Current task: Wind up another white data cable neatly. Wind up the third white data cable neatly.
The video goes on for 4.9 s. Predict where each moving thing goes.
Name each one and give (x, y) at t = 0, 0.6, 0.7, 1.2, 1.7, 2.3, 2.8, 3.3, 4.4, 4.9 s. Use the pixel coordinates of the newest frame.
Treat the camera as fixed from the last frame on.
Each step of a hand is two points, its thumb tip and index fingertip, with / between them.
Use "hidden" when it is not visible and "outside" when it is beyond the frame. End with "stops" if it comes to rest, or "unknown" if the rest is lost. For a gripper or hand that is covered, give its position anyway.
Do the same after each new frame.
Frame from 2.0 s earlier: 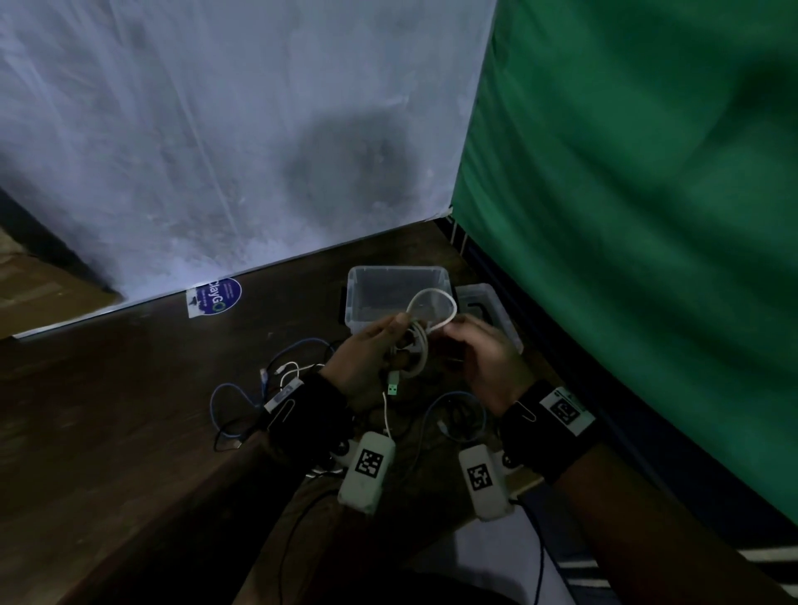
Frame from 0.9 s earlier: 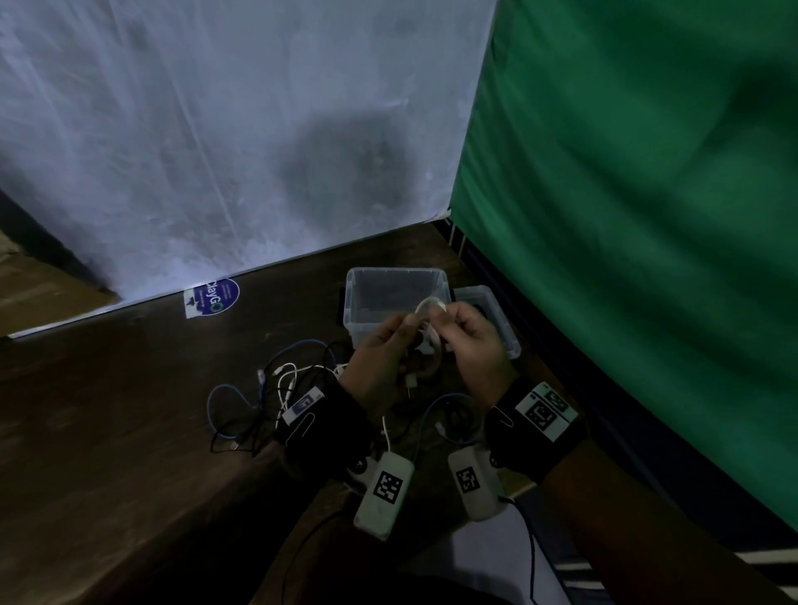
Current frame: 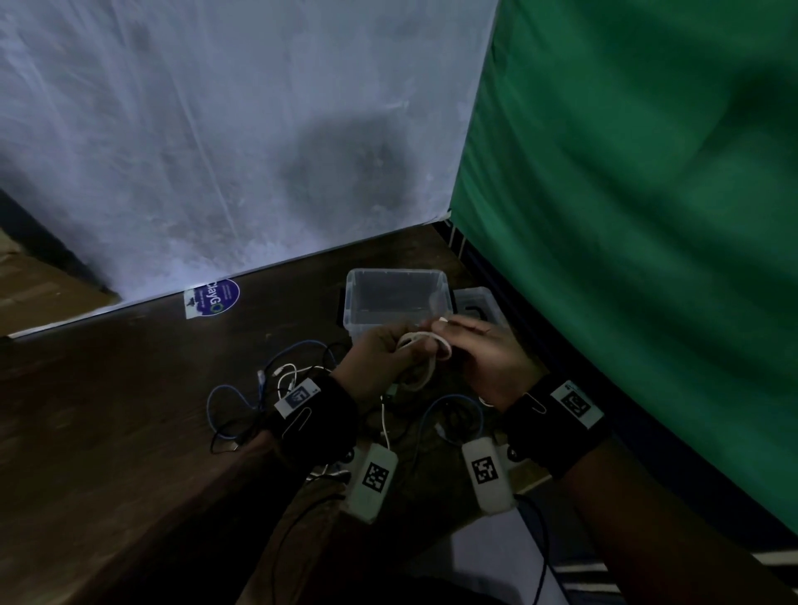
white data cable: (423, 352) (423, 339) (426, 338) (431, 336) (431, 354) (485, 383) (517, 407) (514, 401) hidden hidden
white data cable: (384, 424) (384, 424) (384, 424) (384, 424) (384, 424) (384, 424) (384, 424) (394, 389) (494, 263) (474, 319)
left hand: (431, 339)/(435, 341) (408, 323)/(419, 324) (410, 322)/(420, 322) (420, 327)/(429, 326) (419, 335)/(431, 324) (413, 389)/(412, 389) (392, 402)/(396, 402) (355, 377)/(352, 376) (351, 318)/(363, 334) (408, 310)/(399, 337)
right hand: (437, 325)/(423, 324) (466, 312)/(460, 305) (453, 326)/(441, 322) (418, 347)/(408, 347) (446, 351)/(438, 342) (490, 396)/(496, 390) (523, 414)/(522, 417) (506, 409)/(507, 404) (522, 265)/(515, 274) (452, 294)/(450, 308)

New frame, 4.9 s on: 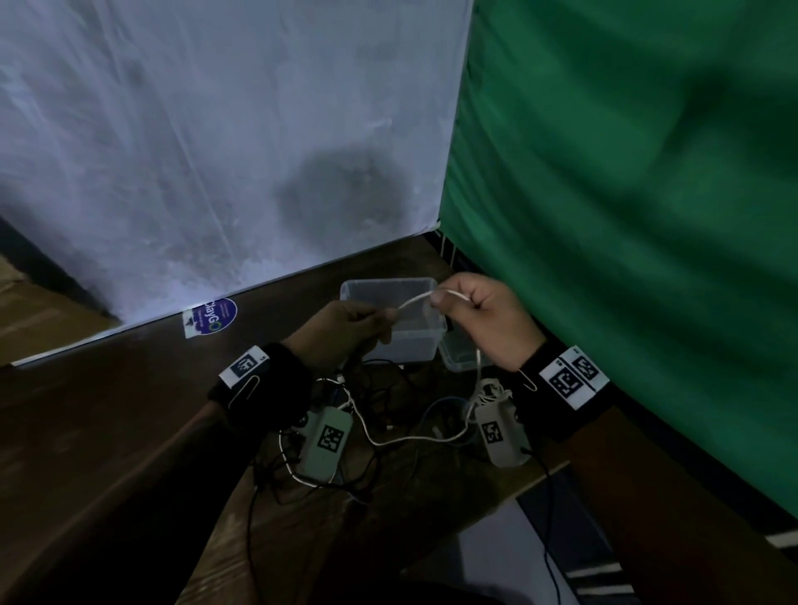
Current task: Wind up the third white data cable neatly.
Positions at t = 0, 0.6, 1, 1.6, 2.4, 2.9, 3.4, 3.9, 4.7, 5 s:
white data cable: (430, 297) (387, 338) (413, 330) (378, 313) (387, 308) (402, 320) (398, 313) (368, 317) (403, 304) (402, 306)
left hand: (394, 311)/(388, 338) (382, 305)/(393, 303) (405, 336)/(426, 342) (370, 296)/(386, 286) (381, 294)/(394, 289) (400, 335)/(418, 341) (400, 303)/(421, 302) (369, 307)/(385, 315) (397, 298)/(394, 326) (393, 301)/(406, 324)
right hand: (435, 294)/(434, 307) (389, 375)/(378, 376) (422, 335)/(423, 342) (400, 370)/(390, 368) (413, 350)/(403, 365) (416, 329)/(416, 348) (428, 326)/(413, 334) (390, 380)/(388, 388) (419, 332)/(412, 347) (418, 338)/(416, 351)

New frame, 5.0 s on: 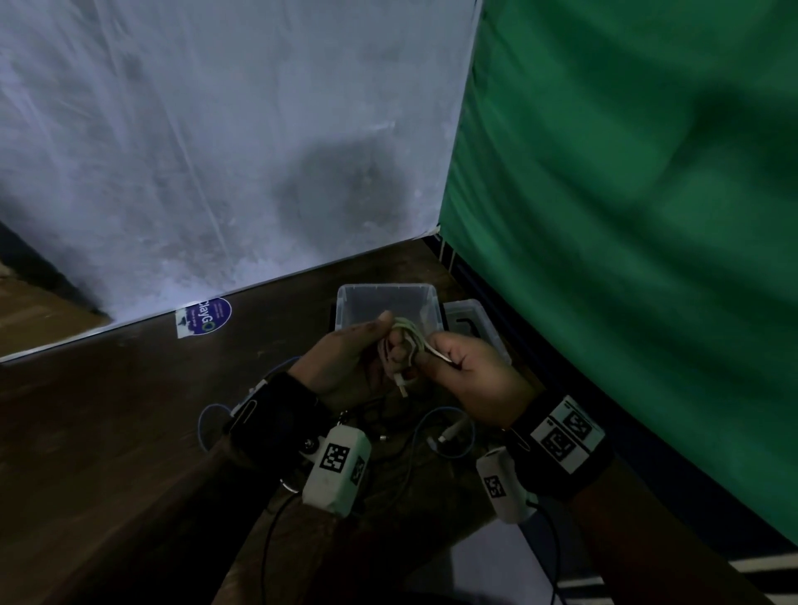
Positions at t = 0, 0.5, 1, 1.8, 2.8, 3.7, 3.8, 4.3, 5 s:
white data cable: (408, 346) (410, 340) (396, 335) (407, 331) (407, 351) (429, 359) (427, 359) (403, 325) (405, 332)
left hand: (392, 315)/(405, 340) (391, 313)/(397, 337) (369, 307)/(370, 329) (382, 315)/(412, 323) (420, 352)/(408, 363) (432, 351)/(438, 365) (433, 351)/(435, 355) (393, 308)/(406, 313) (401, 317)/(421, 318)
right hand: (417, 353)/(415, 367) (416, 348)/(422, 363) (445, 347)/(431, 343) (391, 366)/(413, 308) (434, 325)/(422, 328) (514, 249)/(502, 255) (521, 249)/(510, 252) (458, 337)/(451, 323) (421, 326)/(425, 307)

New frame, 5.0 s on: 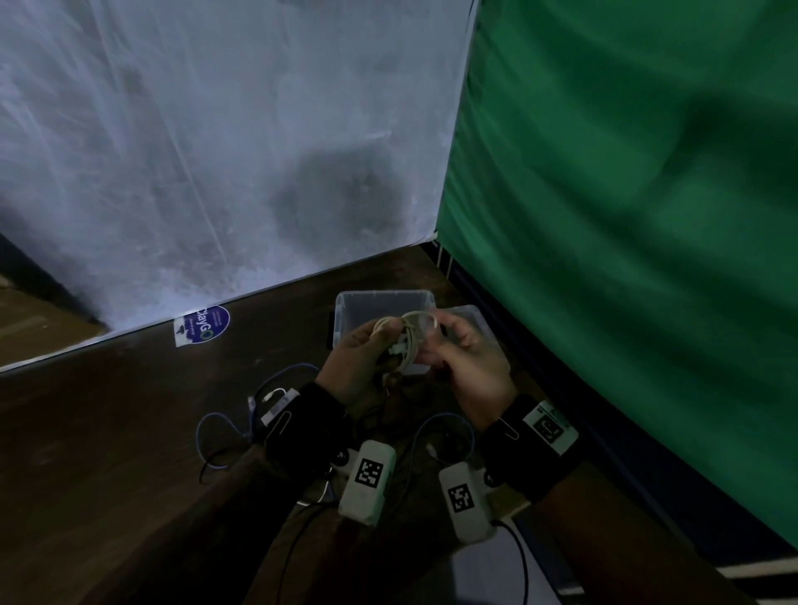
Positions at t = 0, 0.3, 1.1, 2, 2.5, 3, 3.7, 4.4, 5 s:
white data cable: (403, 339) (406, 335) (411, 340) (415, 334) (403, 333) (432, 367) (427, 336) (437, 353) (431, 378)
left hand: (399, 324)/(419, 325) (401, 328)/(420, 328) (402, 318)/(423, 323) (430, 335)/(426, 326) (424, 327)/(415, 329) (438, 338)/(438, 376) (416, 316)/(424, 328) (426, 343)/(434, 324) (422, 361)/(428, 359)
right hand: (419, 333)/(423, 314) (388, 355)/(406, 319) (428, 325)/(428, 327) (440, 306)/(425, 312) (434, 310)/(430, 294) (476, 271)/(465, 277) (455, 334)/(442, 333) (432, 361)/(421, 355) (442, 386)/(444, 364)

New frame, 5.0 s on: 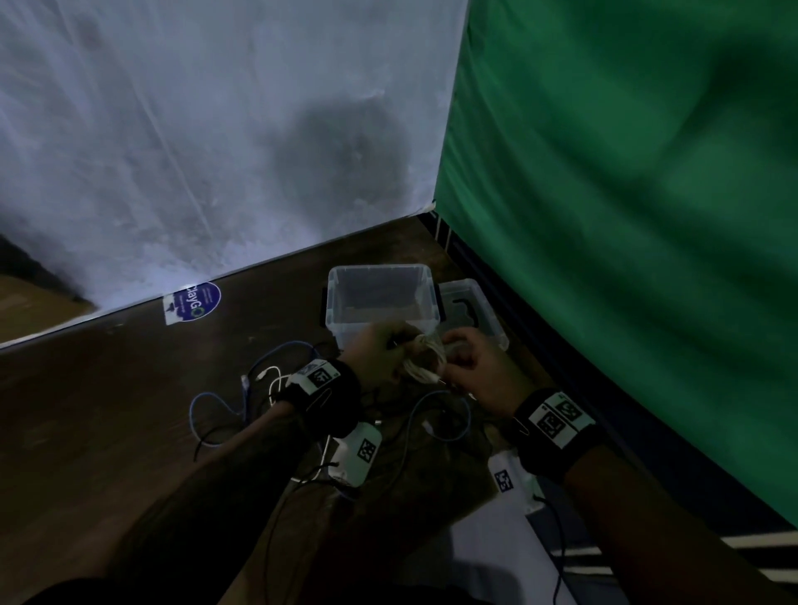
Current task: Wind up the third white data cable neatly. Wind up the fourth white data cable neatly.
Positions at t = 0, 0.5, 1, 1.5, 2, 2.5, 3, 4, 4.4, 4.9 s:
white data cable: (425, 358) (459, 367) (453, 376) (455, 384) stops
white data cable: (274, 380) (274, 380) (274, 380) (274, 380) (274, 380) (274, 380) (274, 380) (366, 288) (392, 294) (409, 323)
tangled black cable: hidden (358, 395) (358, 395) (358, 395) (344, 414) (331, 388) (348, 390) (330, 511) stops
left hand: (416, 341)/(422, 338) (327, 372)/(328, 368) (310, 398)/(307, 397) (304, 427)/(300, 418) (300, 407)/(305, 393) (293, 344)/(296, 340) (306, 429)/(310, 415) (317, 354)/(322, 357) (330, 318)/(333, 307) (390, 322)/(394, 349)
right hand: (436, 366)/(438, 344) (467, 369)/(466, 374) (459, 386)/(461, 386) (426, 403)/(423, 394) (387, 444)/(388, 432) (350, 349)/(346, 345) (380, 352)/(379, 356) (446, 232)/(438, 232) (469, 253)/(454, 231) (440, 291)/(430, 286)

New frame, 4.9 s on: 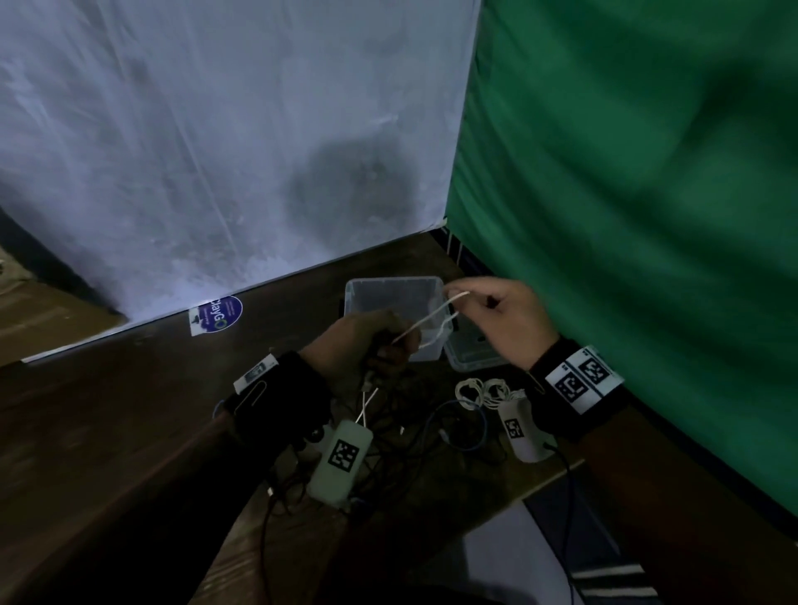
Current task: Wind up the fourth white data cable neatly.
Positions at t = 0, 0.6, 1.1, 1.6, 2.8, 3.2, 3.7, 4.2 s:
white data cable: (426, 321) (405, 292) (452, 300) (396, 299) (372, 300) (427, 314) (381, 291) (419, 326)
left hand: (409, 322)/(412, 346) (398, 267)/(412, 256) (442, 311)/(461, 321) (386, 274)/(397, 263) (359, 266)/(376, 268) (427, 308)/(445, 322) (368, 268)/(384, 263) (414, 307)/(423, 325)
right hand: (454, 295)/(445, 290) (411, 356)/(403, 344) (465, 283)/(462, 302) (417, 354)/(403, 351) (410, 337)/(401, 348) (452, 287)/(444, 303) (405, 348)/(392, 355) (444, 309)/(434, 325)

